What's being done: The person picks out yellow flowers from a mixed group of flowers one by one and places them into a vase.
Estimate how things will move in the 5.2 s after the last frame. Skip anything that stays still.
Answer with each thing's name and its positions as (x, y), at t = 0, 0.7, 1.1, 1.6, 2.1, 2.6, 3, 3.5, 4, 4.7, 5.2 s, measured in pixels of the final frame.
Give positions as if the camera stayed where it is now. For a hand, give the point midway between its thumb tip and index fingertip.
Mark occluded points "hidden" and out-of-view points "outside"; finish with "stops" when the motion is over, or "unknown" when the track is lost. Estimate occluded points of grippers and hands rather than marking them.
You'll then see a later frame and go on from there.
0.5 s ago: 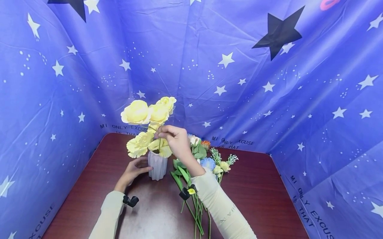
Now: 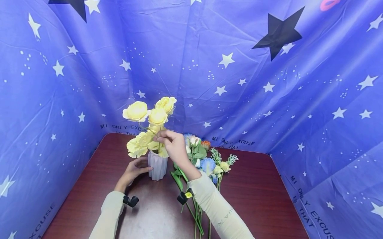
yellow rose stem with two blooms: (150, 123) (150, 124) (151, 125) (152, 127) (145, 143) (142, 140) (143, 141) (139, 145) (138, 145) (145, 141) (146, 141)
right hand: (161, 138) (159, 140) (159, 140) (159, 141) (158, 145) (156, 148) (157, 149) (157, 150) (156, 149) (160, 147) (159, 150)

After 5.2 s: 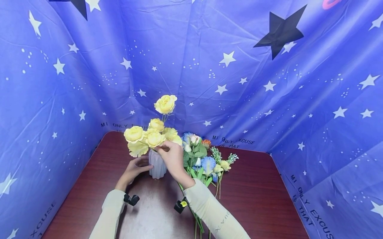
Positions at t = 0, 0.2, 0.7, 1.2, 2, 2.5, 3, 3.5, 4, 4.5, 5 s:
right hand: (160, 149) (160, 148) (160, 148) (160, 149) (166, 146) (179, 138) (190, 134) (204, 132) (221, 136) (228, 147) (234, 157)

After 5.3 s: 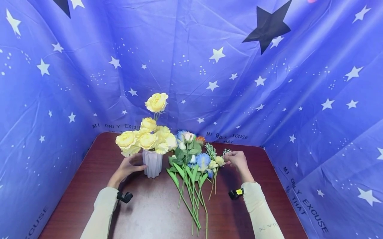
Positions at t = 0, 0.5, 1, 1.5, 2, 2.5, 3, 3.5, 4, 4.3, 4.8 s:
yellow rose stem with two blooms: (217, 166) (217, 166) (217, 166) (217, 166) (216, 166) (216, 166) (216, 166) (217, 165) (217, 161) (217, 160) (218, 157)
right hand: (229, 158) (226, 168) (222, 175) (220, 178) (219, 177) (221, 176) (224, 176) (225, 176) (225, 175) (225, 173) (226, 167)

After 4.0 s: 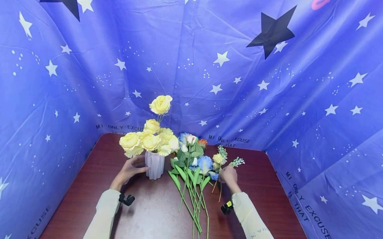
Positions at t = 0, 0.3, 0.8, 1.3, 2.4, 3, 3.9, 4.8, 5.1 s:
yellow rose stem with two blooms: (220, 164) (220, 163) (221, 159) (222, 155) (218, 141) (209, 132) (186, 130) (175, 134) (174, 135)
right hand: (227, 178) (227, 177) (228, 170) (228, 162) (218, 144) (207, 135) (184, 131) (172, 132) (172, 134)

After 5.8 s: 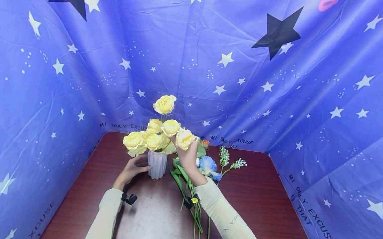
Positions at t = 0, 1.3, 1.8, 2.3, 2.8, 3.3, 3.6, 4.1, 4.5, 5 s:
yellow rose stem with two blooms: (177, 137) (171, 141) (168, 142) (169, 145) (170, 148) (164, 144) (161, 142) (157, 140) stops
right hand: (177, 136) (175, 144) (178, 147) (175, 146) (172, 145) (171, 144) (169, 143) (166, 147) stops

